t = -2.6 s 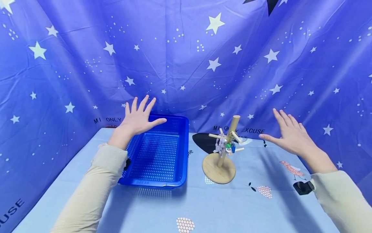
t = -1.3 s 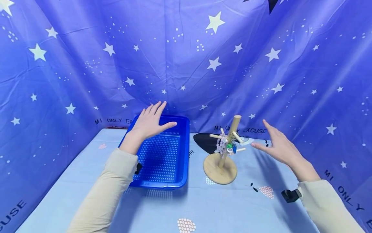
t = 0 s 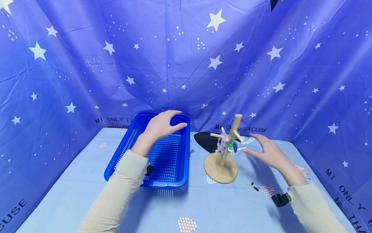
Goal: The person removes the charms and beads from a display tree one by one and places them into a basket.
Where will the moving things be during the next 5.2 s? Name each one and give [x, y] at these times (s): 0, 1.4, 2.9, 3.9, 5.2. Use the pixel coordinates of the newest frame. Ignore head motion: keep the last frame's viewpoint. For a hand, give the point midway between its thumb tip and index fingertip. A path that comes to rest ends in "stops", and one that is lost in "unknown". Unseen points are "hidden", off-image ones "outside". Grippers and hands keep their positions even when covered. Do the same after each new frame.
left hand: [186, 118] [193, 122] [208, 130] [216, 134] [222, 140]
right hand: [251, 141] [246, 148] [242, 146] [244, 148] [244, 149]

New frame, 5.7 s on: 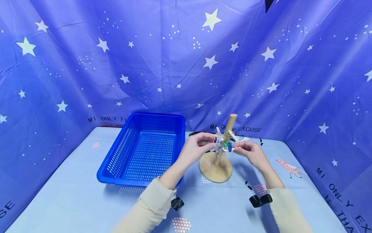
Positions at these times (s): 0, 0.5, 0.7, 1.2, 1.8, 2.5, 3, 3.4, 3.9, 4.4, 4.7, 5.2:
lilac bead bracelet with charm: [217, 143] [218, 143] [218, 143] [218, 142] [214, 143] [205, 140] [202, 138] [200, 136] [188, 128] [184, 122] [180, 119] [179, 112]
left hand: [219, 142] [221, 143] [221, 144] [222, 145] [215, 142] [208, 138] [205, 135] [201, 132] [189, 121] [184, 114] [181, 111] [181, 106]

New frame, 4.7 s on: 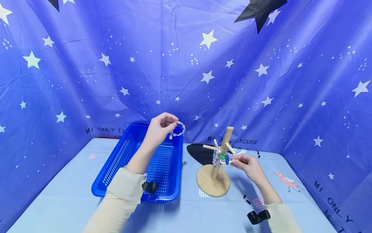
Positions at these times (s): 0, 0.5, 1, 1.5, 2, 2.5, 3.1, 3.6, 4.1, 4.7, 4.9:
lilac bead bracelet with charm: [178, 129] [177, 122] [174, 124] [174, 126] [172, 130] [170, 138] [168, 146] [167, 148] stops
left hand: [179, 122] [179, 116] [175, 117] [173, 120] [171, 124] [169, 132] [168, 142] [166, 144] [163, 144] [168, 133] [170, 128]

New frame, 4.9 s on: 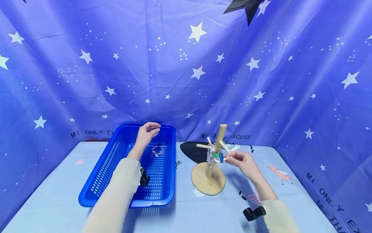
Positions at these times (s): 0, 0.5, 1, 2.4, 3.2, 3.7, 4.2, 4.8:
clear bead bracelet with white charms: [210, 155] [210, 155] [210, 155] [210, 155] [211, 155] [211, 154] [206, 152] [198, 148]
left hand: [161, 128] [172, 117] [184, 119] [213, 158] [214, 158] [214, 158] [207, 154] [200, 150]

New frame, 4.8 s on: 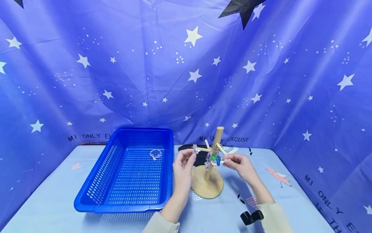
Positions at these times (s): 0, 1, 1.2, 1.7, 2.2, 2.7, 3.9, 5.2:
clear bead bracelet with white charms: [195, 151] [178, 145] [170, 138] [152, 126] [151, 127] [149, 137] [146, 155] [146, 155]
left hand: [197, 152] [176, 142] [168, 135] [153, 117] [149, 118] [148, 129] [146, 149] [147, 139]

